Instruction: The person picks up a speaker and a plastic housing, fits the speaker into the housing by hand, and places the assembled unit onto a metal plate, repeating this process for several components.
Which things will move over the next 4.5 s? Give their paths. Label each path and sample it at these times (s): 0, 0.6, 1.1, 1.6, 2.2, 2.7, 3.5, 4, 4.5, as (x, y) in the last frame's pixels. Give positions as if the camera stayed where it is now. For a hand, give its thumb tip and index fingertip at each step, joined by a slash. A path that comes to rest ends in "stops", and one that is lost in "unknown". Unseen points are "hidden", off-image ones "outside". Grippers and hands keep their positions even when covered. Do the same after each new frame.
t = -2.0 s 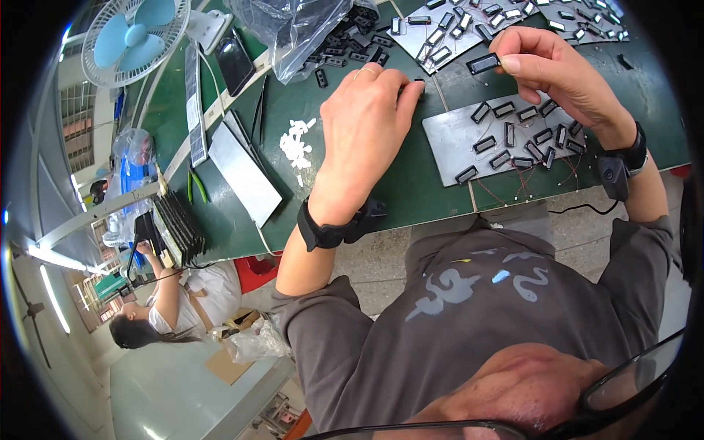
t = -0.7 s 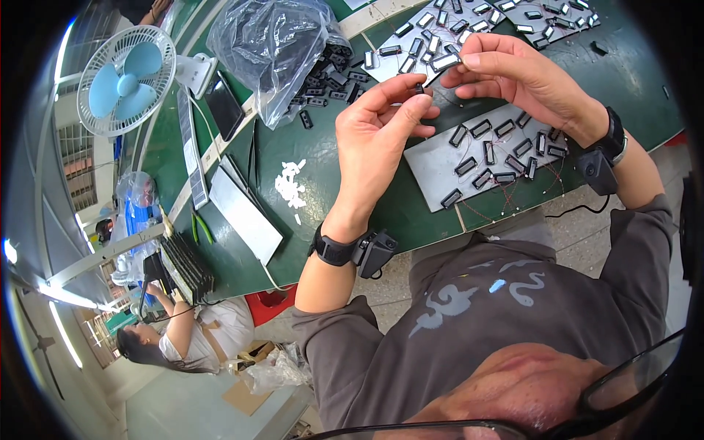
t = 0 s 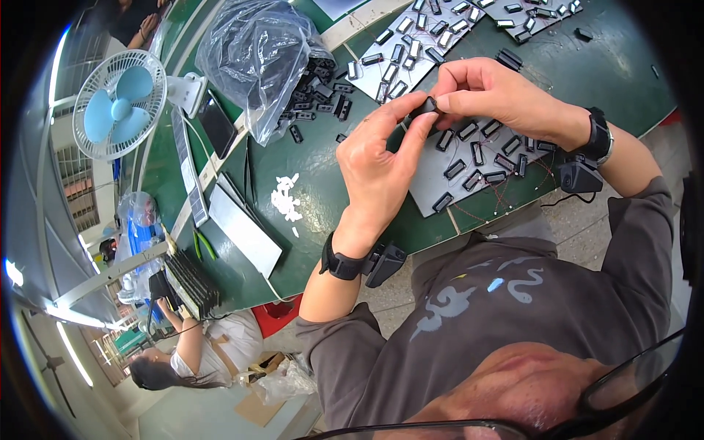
small wired rectangular speaker: (431, 104) (429, 105) (430, 105) (430, 105) (441, 122) hidden hidden hidden hidden
black plastic housing: (421, 108) (421, 108) (429, 113) (430, 108) (441, 124) (429, 127) (428, 123) (435, 146) (504, 60)
right hand: (438, 101)/(445, 111) (439, 107)/(444, 113) (439, 114)/(440, 117) (453, 118)/(449, 100) (460, 133)/(454, 114) (448, 125)/(464, 136) (450, 126)/(443, 110) (445, 141)/(448, 141) (514, 72)/(513, 57)

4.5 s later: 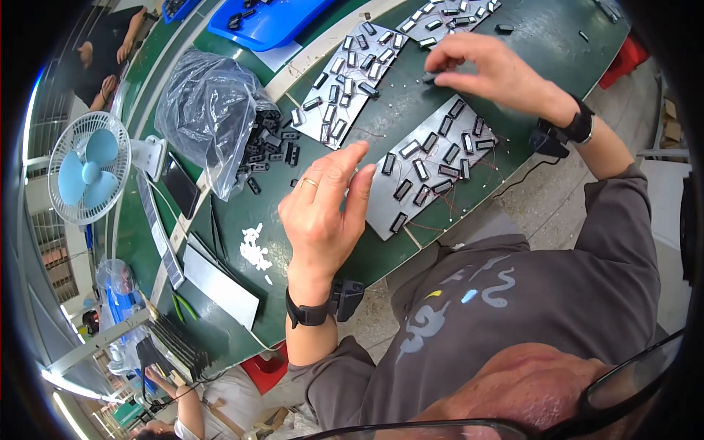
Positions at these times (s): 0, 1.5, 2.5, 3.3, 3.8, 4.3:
small wired rectangular speaker: (388, 164) (361, 147) (369, 152) (373, 125) (370, 127) (352, 116)
black plastic housing: (295, 184) (295, 184) (295, 184) (295, 184) (303, 185) (359, 130)
left hand: (367, 170)/(360, 152) (358, 154)/(355, 144) (366, 157)/(372, 151) (260, 170)/(261, 163) (300, 192)/(294, 182) (362, 143)/(355, 147)
right hand: (442, 85)/(438, 71) (386, 136)/(376, 133) (390, 141)/(386, 135) (393, 116)/(404, 116) (390, 115)/(401, 116) (378, 104)/(370, 107)

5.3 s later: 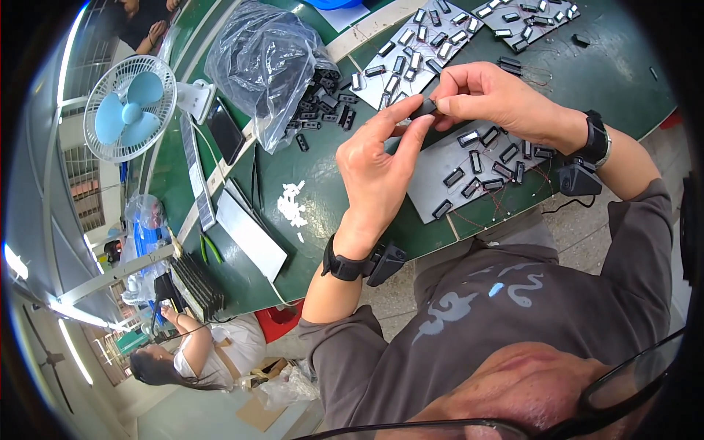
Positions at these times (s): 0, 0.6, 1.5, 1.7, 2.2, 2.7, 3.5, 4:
small wired rectangular speaker: (431, 104) (431, 109) hidden hidden (436, 121) hidden hidden hidden
black plastic housing: (422, 108) (425, 111) (428, 115) (433, 116) (436, 124) (449, 128) (441, 131) (443, 124)
left hand: (423, 123)/(413, 100) (424, 124)/(415, 103) (420, 128)/(416, 109) (424, 131)/(424, 111) (436, 141)/(420, 132) (441, 136)/(432, 156) (418, 117)/(439, 164) (431, 126)/(455, 149)

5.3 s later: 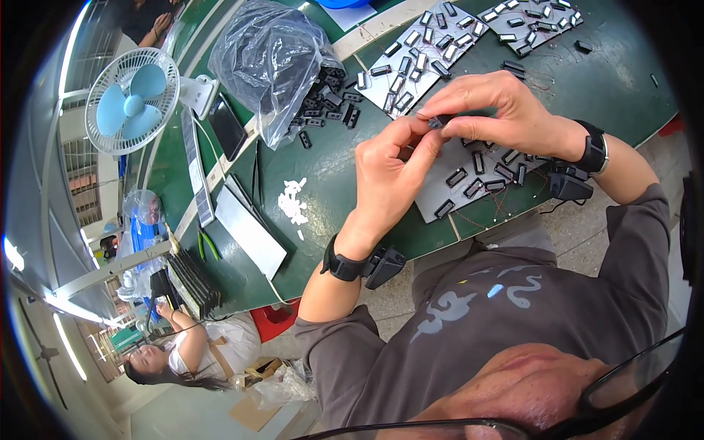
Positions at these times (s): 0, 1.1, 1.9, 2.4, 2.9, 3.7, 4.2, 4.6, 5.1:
black plastic housing: (439, 121) hidden (444, 116) (446, 102) (448, 124) (509, 86) (511, 78) (513, 73) (513, 73)
small wired rectangular speaker: (444, 209) (444, 209) (444, 209) (444, 209) (444, 209) (444, 209) (449, 203) (442, 146) (449, 117)
left hand: (434, 133)/(433, 129) (446, 136)/(442, 132) (424, 126)/(424, 128) (414, 113)/(404, 107) (444, 142)/(432, 128) (416, 119)/(416, 112) (442, 215)/(437, 209) (437, 158)/(428, 150) (440, 123)/(445, 111)
right hand: (454, 131)/(427, 113) (456, 133)/(438, 122) (457, 121)/(435, 113) (458, 116)/(439, 103) (457, 125)/(448, 116) (522, 85)/(518, 74) (549, 59)/(539, 53) (469, 136)/(469, 157) (473, 111)/(475, 108)

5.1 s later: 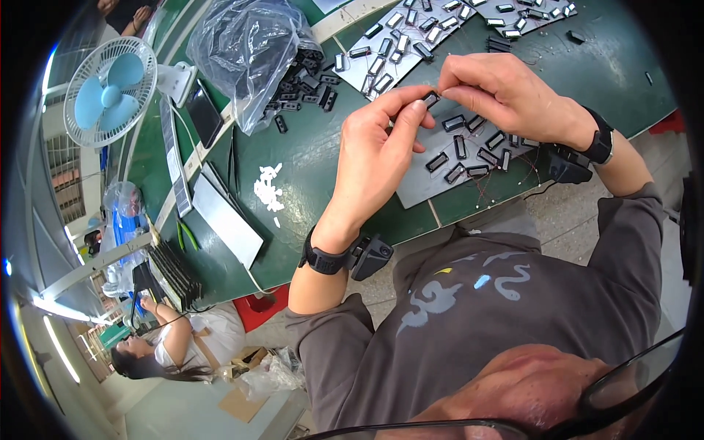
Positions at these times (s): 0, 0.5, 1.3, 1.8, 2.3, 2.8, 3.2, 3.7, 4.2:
small wired rectangular speaker: (429, 100) (431, 105) (436, 109) (439, 108) (453, 87) (448, 77) (446, 57) (450, 81) (440, 85)
black plastic housing: (330, 100) (330, 100) (330, 100) (330, 100) (332, 101) (334, 102) (362, 87) (412, 82) (427, 88)
left hand: (420, 107)/(426, 95) (424, 109)/(433, 100) (429, 115)/(434, 106) (431, 117)/(432, 103) (355, 99)/(353, 94) (333, 109)/(322, 104) (366, 93)/(356, 81) (416, 92)/(410, 71) (425, 99)/(412, 77)
right hand: (455, 95)/(457, 91) (459, 106)/(463, 100) (458, 108)/(467, 106) (455, 109)/(461, 113) (465, 80)/(479, 82) (463, 69)/(473, 74) (466, 53)/(469, 62) (464, 66)/(466, 78) (450, 88)/(457, 91)

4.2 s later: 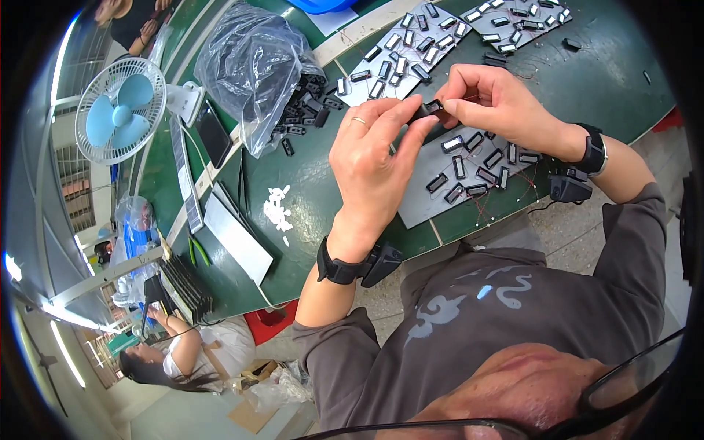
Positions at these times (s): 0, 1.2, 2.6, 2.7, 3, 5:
black plastic housing: (425, 111) (431, 124) (426, 130) (429, 131) (440, 137) (498, 88)
left hand: (424, 121)/(411, 100) (427, 136)/(423, 117) (408, 113)/(421, 159) (411, 114)/(421, 160) (423, 122)/(425, 167) (381, 118)/(395, 130)
right hand: (448, 108)/(456, 111) (445, 130)/(444, 128) (451, 144)/(437, 118) (451, 143)/(437, 117) (458, 145)/(449, 126) (504, 89)/(481, 47)

